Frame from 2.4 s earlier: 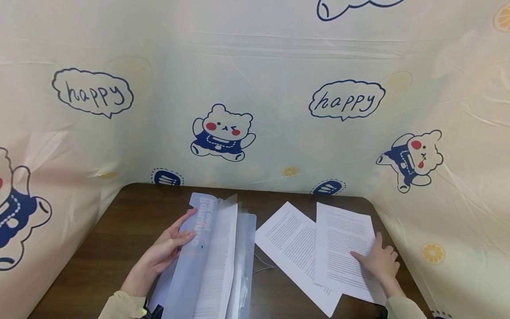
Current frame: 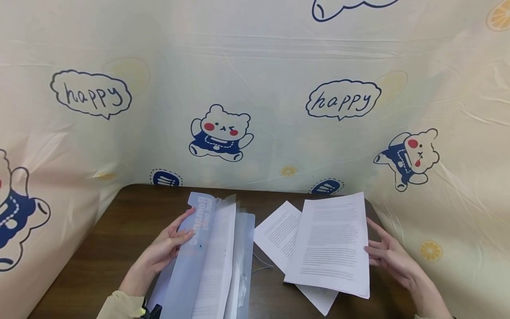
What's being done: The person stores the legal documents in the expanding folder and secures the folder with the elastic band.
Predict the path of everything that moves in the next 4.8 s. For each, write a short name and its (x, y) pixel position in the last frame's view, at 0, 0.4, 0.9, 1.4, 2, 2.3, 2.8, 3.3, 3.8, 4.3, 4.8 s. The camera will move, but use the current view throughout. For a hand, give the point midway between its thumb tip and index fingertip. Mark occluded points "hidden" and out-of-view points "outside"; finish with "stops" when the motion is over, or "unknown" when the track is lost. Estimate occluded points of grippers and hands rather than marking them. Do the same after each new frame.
white printed document: (331, 243) (320, 246) (302, 255) (281, 259) (265, 259) (261, 257) (256, 262) (249, 261) (246, 262) (243, 262) (239, 262)
right hand: (358, 232) (350, 231) (329, 236) (307, 239) (286, 238) (284, 237) (275, 244) (261, 250) (253, 251) (245, 251) (237, 252)

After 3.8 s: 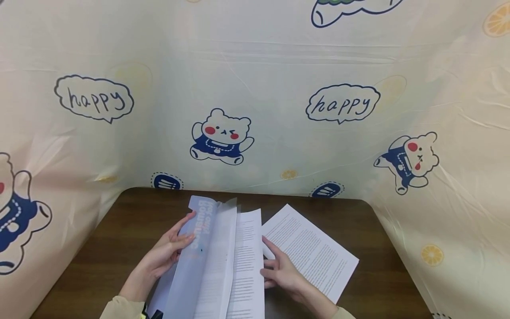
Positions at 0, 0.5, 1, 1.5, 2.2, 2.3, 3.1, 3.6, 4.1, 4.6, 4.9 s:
right hand: (253, 254) (246, 254) (238, 255) (232, 259) (236, 258) (241, 256) (281, 231) (299, 227) (301, 228) (307, 227) (311, 226)

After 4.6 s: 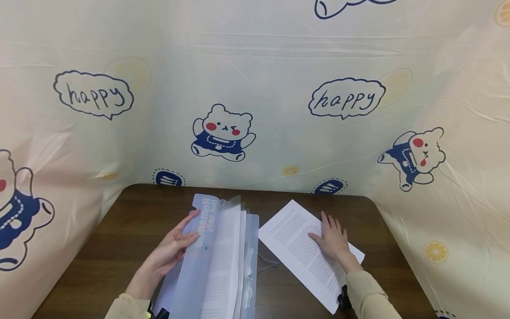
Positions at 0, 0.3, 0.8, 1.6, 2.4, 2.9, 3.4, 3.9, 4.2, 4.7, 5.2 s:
white printed document: (312, 252) (313, 250) (315, 251) (314, 252) (314, 252) (313, 255) (302, 266) (296, 266) (295, 266) (298, 261) (309, 258)
right hand: (309, 224) (314, 223) (316, 223) (317, 233) (322, 230) (328, 233) (321, 250) (318, 254) (317, 256) (323, 253) (334, 247)

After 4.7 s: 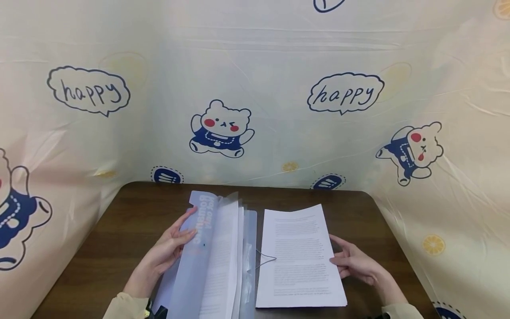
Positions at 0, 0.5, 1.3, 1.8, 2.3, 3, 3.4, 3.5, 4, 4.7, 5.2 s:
white printed document: (298, 256) (309, 253) (308, 251) (301, 257) (287, 259) (273, 257) (267, 257) (266, 257) (265, 259) (257, 261) (250, 261)
right hand: (322, 248) (333, 243) (334, 240) (326, 243) (313, 246) (292, 243) (284, 245) (283, 246) (280, 248) (260, 250) (248, 251)

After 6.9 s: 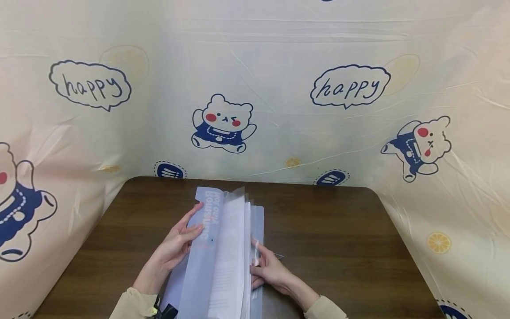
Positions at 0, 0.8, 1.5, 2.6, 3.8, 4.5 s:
left hand: (195, 215) (209, 220) (224, 224) (248, 233) (252, 249) (246, 250)
right hand: (242, 256) (250, 254) (256, 251) (238, 280) (241, 294) (242, 294)

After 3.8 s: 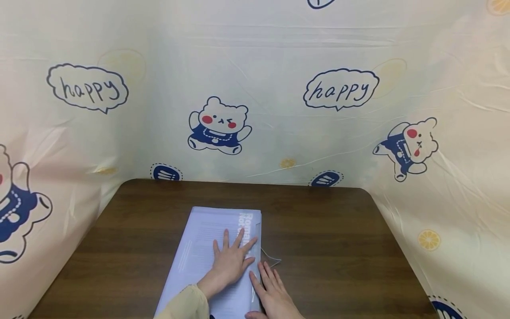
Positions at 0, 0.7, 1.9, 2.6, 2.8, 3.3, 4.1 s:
left hand: (248, 249) (242, 250) (192, 259) stops
right hand: (238, 293) (238, 293) (238, 294) (258, 263) (264, 257) (259, 260) (244, 256)

